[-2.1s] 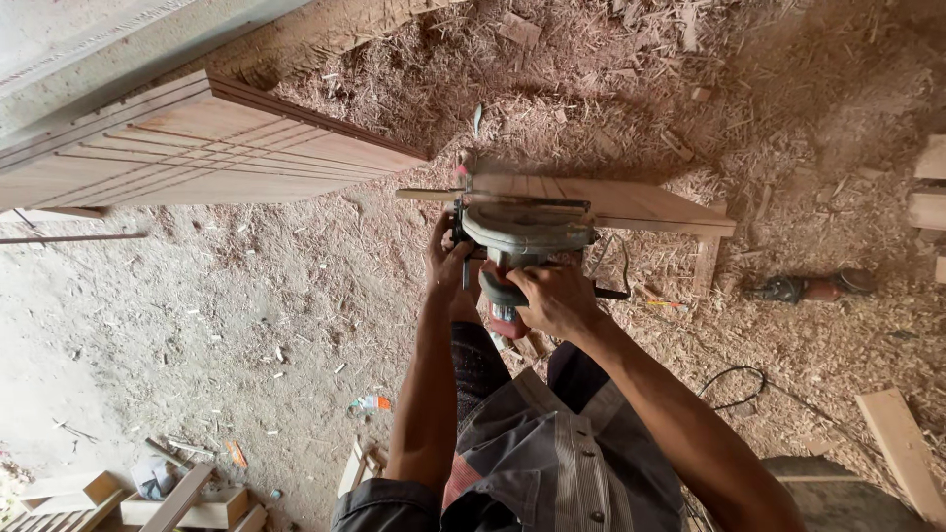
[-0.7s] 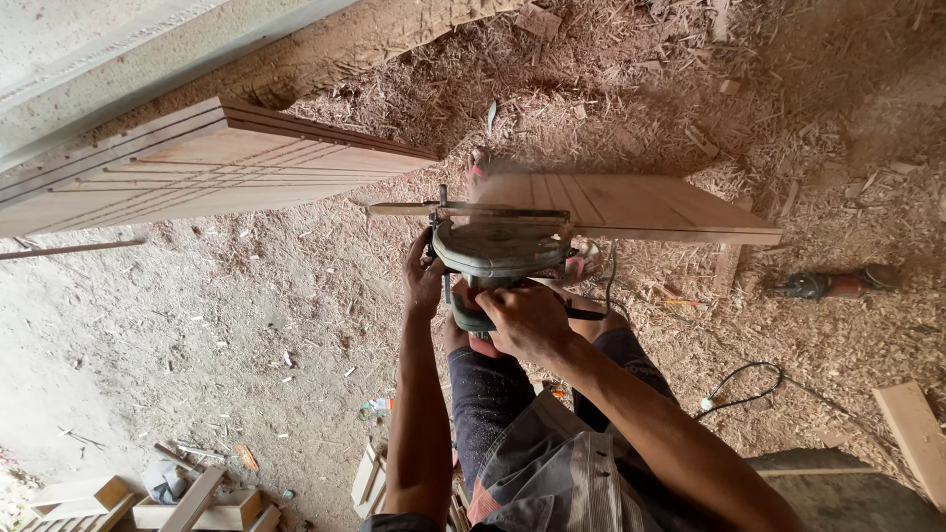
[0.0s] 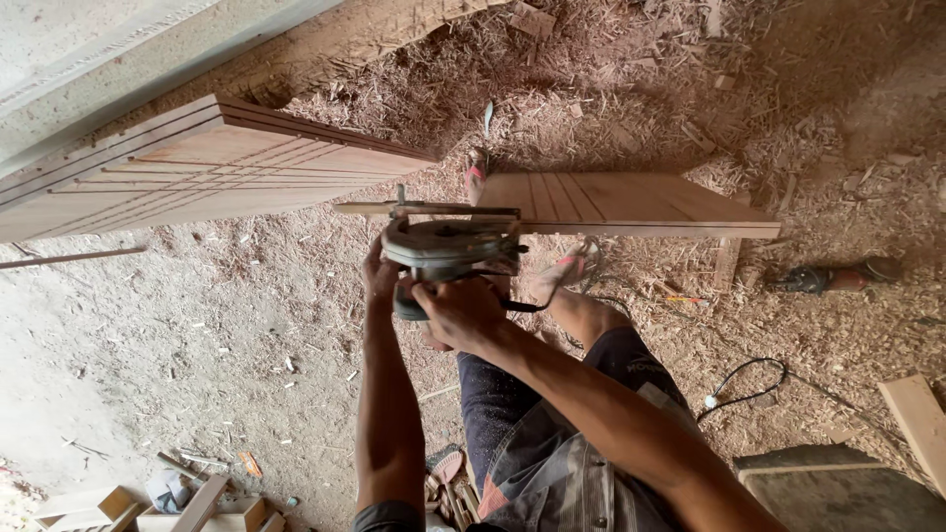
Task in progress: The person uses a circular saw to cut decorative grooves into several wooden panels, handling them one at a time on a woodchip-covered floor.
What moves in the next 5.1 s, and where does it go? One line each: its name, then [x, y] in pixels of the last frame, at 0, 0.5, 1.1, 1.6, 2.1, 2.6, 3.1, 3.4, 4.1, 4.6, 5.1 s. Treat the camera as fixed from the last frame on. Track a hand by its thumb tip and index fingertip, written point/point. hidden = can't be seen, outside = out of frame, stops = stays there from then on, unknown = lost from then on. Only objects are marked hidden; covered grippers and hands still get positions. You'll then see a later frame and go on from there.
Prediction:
grey and red circular saw: [446, 257] [649, 308] outside outside outside [859, 503] [671, 351] [648, 344] [627, 339] [601, 337] [571, 332]
small grooved wooden panel: [613, 204] [632, 190] [633, 215] [470, 239] [485, 229] [490, 243] stops
left hand: [398, 245]/[390, 228] [471, 208]/[463, 174] [538, 252]/[535, 241] [588, 287]/[576, 269] [513, 256]/[506, 230] [517, 280]/[500, 253] [539, 290]/[502, 271] [586, 334]/[561, 300] [567, 335]/[553, 302] [539, 334]/[525, 300] [511, 327]/[499, 296]
right hand: [428, 323]/[425, 292] [625, 380]/[632, 345] outside outside outside outside/[832, 519] [668, 402]/[659, 377] [652, 419]/[641, 387] [636, 413]/[628, 385] [601, 407]/[595, 383] [564, 401]/[566, 377]

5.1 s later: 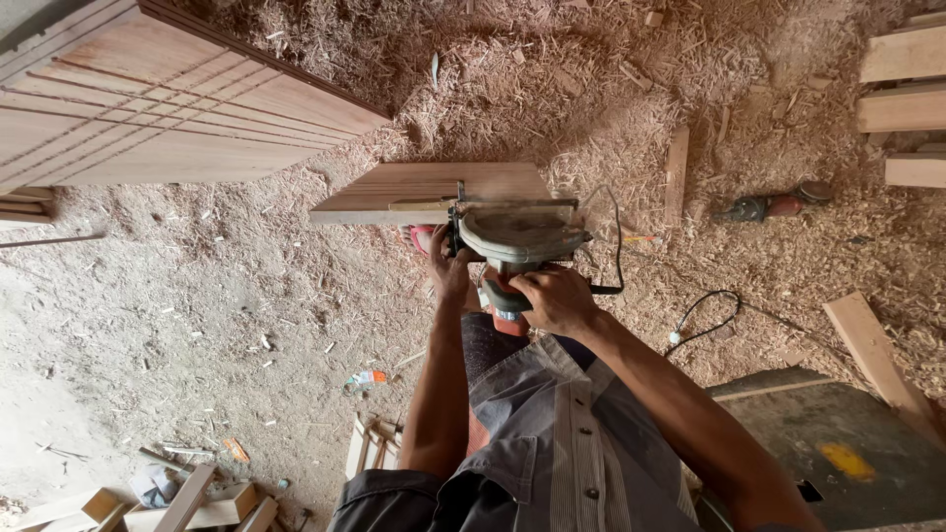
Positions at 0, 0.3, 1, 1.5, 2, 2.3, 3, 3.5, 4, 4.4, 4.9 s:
grey and red circular saw: [517, 245] [503, 248] [478, 247] [446, 245] [425, 241] [410, 240] [386, 238] [370, 236] [364, 232] [343, 236] [332, 240]
left hand: [463, 251]/[451, 224] [452, 252]/[436, 225] [427, 248]/[415, 223] [399, 248]/[379, 224] [380, 250]/[353, 220] [370, 249]/[342, 220] [350, 244]/[314, 220] [332, 242]/[318, 217] [322, 239]/[310, 216] [305, 241]/[295, 218] [297, 237]/[286, 219]
right hand: [513, 305]/[512, 282] [500, 308]/[496, 286] [476, 302]/[468, 284] [441, 300]/[433, 280] [420, 292]/[413, 278] [410, 293]/[396, 277] [379, 289]/[371, 274] [365, 293]/[350, 269] [362, 284]/[352, 267] [339, 293]/[335, 274] [321, 294]/[316, 275]

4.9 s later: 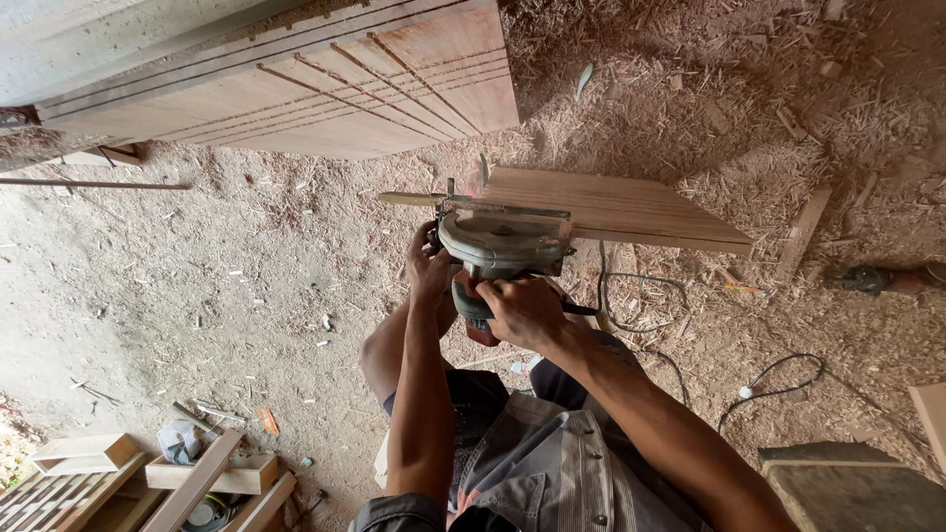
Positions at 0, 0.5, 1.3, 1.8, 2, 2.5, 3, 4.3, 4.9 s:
grey and red circular saw: [497, 256] [441, 253] [790, 480] outside outside outside outside [775, 307] [749, 297]
small grooved wooden panel: [606, 205] [606, 205] [604, 229] [703, 260] [744, 242] [666, 234] [610, 222] stops
left hand: [451, 244]/[439, 222] [393, 239]/[383, 222] [503, 245]/[501, 232] [674, 304]/[675, 282] [701, 261]/[706, 240] [658, 257]/[660, 242] [626, 246]/[632, 237] [699, 297]/[669, 261] [677, 292]/[624, 255]
right hand: [487, 314]/[485, 294] [414, 324]/[423, 293] [718, 527]/[744, 493] outside outside outside outside/[920, 492] [783, 372]/[780, 344] [752, 359]/[749, 334]

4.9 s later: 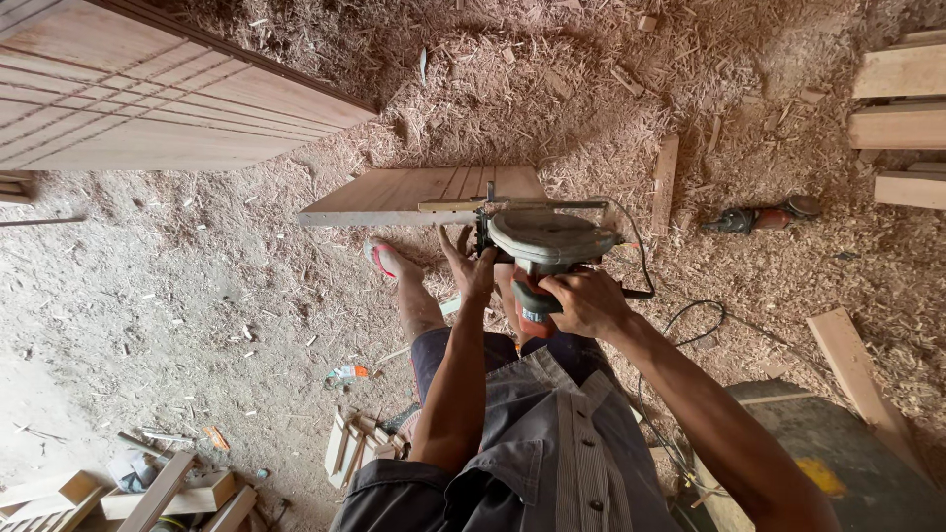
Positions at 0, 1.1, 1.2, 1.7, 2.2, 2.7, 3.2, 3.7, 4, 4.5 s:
grey and red circular saw: [545, 248] [499, 255] [496, 254] [483, 254] [457, 253] [448, 249] [456, 251] [438, 249] [411, 247] [372, 245]
left hand: [491, 253]/[440, 224] [444, 258]/[407, 232] [444, 259]/[400, 233] [433, 256]/[393, 230] [407, 258]/[392, 228] [399, 249]/[387, 223] [406, 250]/[390, 226] [395, 253]/[377, 228] [369, 253]/[355, 226] [328, 249]/[318, 224]
right hand: [546, 306]/[541, 283] [497, 316]/[491, 291] [493, 315]/[487, 291] [484, 312]/[473, 291] [450, 313]/[444, 288] [453, 301]/[451, 280] [455, 302]/[453, 281] [430, 302]/[428, 281] [401, 300]/[399, 280] [370, 297]/[361, 276]

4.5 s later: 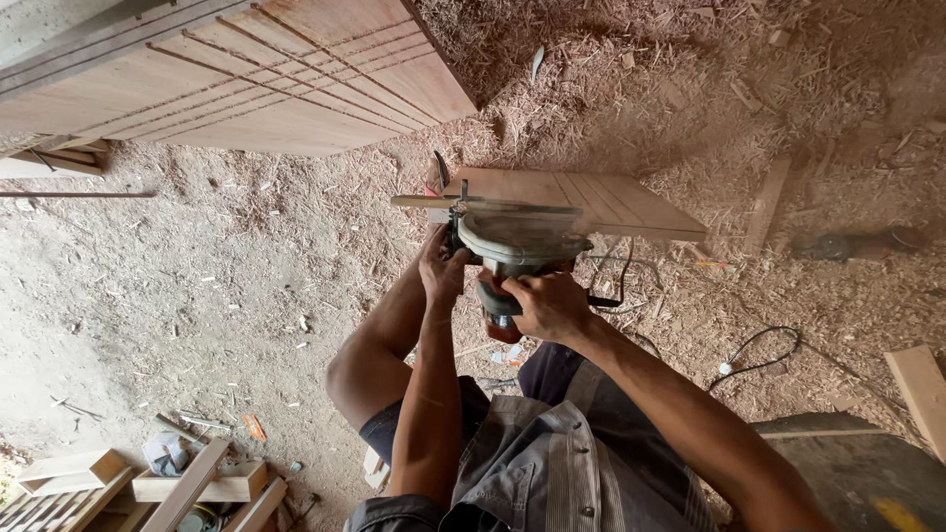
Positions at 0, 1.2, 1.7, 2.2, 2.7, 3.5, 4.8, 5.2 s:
grey and red circular saw: [514, 251] [459, 247] [434, 253] [480, 288] [724, 472] [901, 525] [778, 318] [743, 301]
small grooved wooden panel: [573, 199] [573, 199] [573, 199] [573, 199] [564, 215] [676, 247] [562, 231] [561, 227]
left hand: [463, 252]/[450, 224] [417, 241]/[401, 221] [398, 240]/[383, 224] [423, 252]/[399, 216] [457, 234]/[450, 225] [636, 261]/[647, 245] [613, 268]/[588, 249] [670, 293]/[641, 262]
right hand: [514, 306]/[506, 284] [451, 304]/[441, 282] [411, 310]/[412, 288] [487, 357]/[479, 317] [666, 515]/[694, 476] outside/[853, 521] [772, 381]/[763, 347] [760, 372]/[745, 344]

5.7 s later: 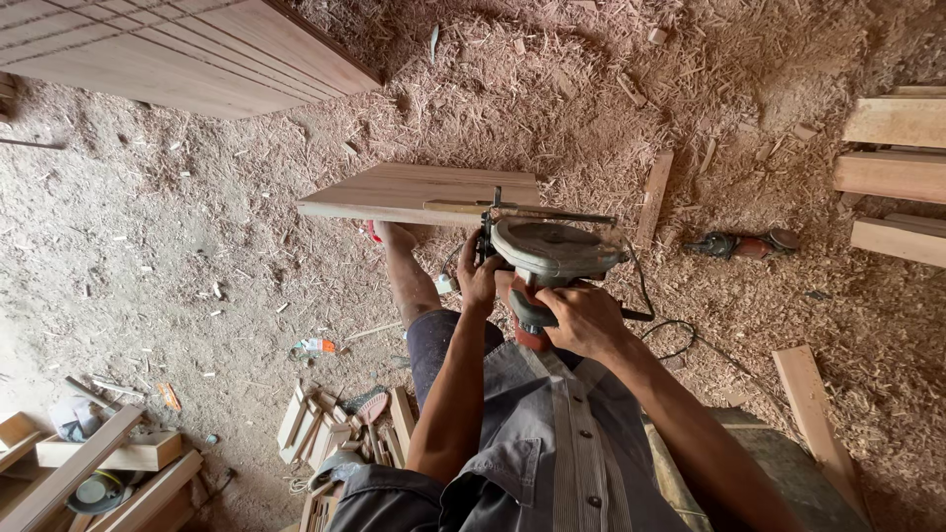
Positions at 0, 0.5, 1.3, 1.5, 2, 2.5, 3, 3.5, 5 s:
grey and red circular saw: [550, 262] [517, 260] [467, 257] [454, 255] [412, 252] [384, 249] [365, 247] [346, 249] [288, 245]
left hand: [496, 258]/[481, 229] [467, 260]/[455, 230] [423, 254]/[411, 227] [410, 256]/[399, 227] [372, 254]/[363, 225] [349, 251]/[340, 222] [331, 246]/[323, 219] [317, 246]/[308, 222] [259, 241]/[254, 219]
right hand: [549, 322]/[541, 296] [510, 322]/[509, 299] [456, 315]/[452, 297] [428, 320]/[438, 296] [377, 317]/[391, 292] [345, 311]/[357, 287] [326, 305]/[335, 284] [298, 314]/[316, 288] [251, 302]/[249, 273]

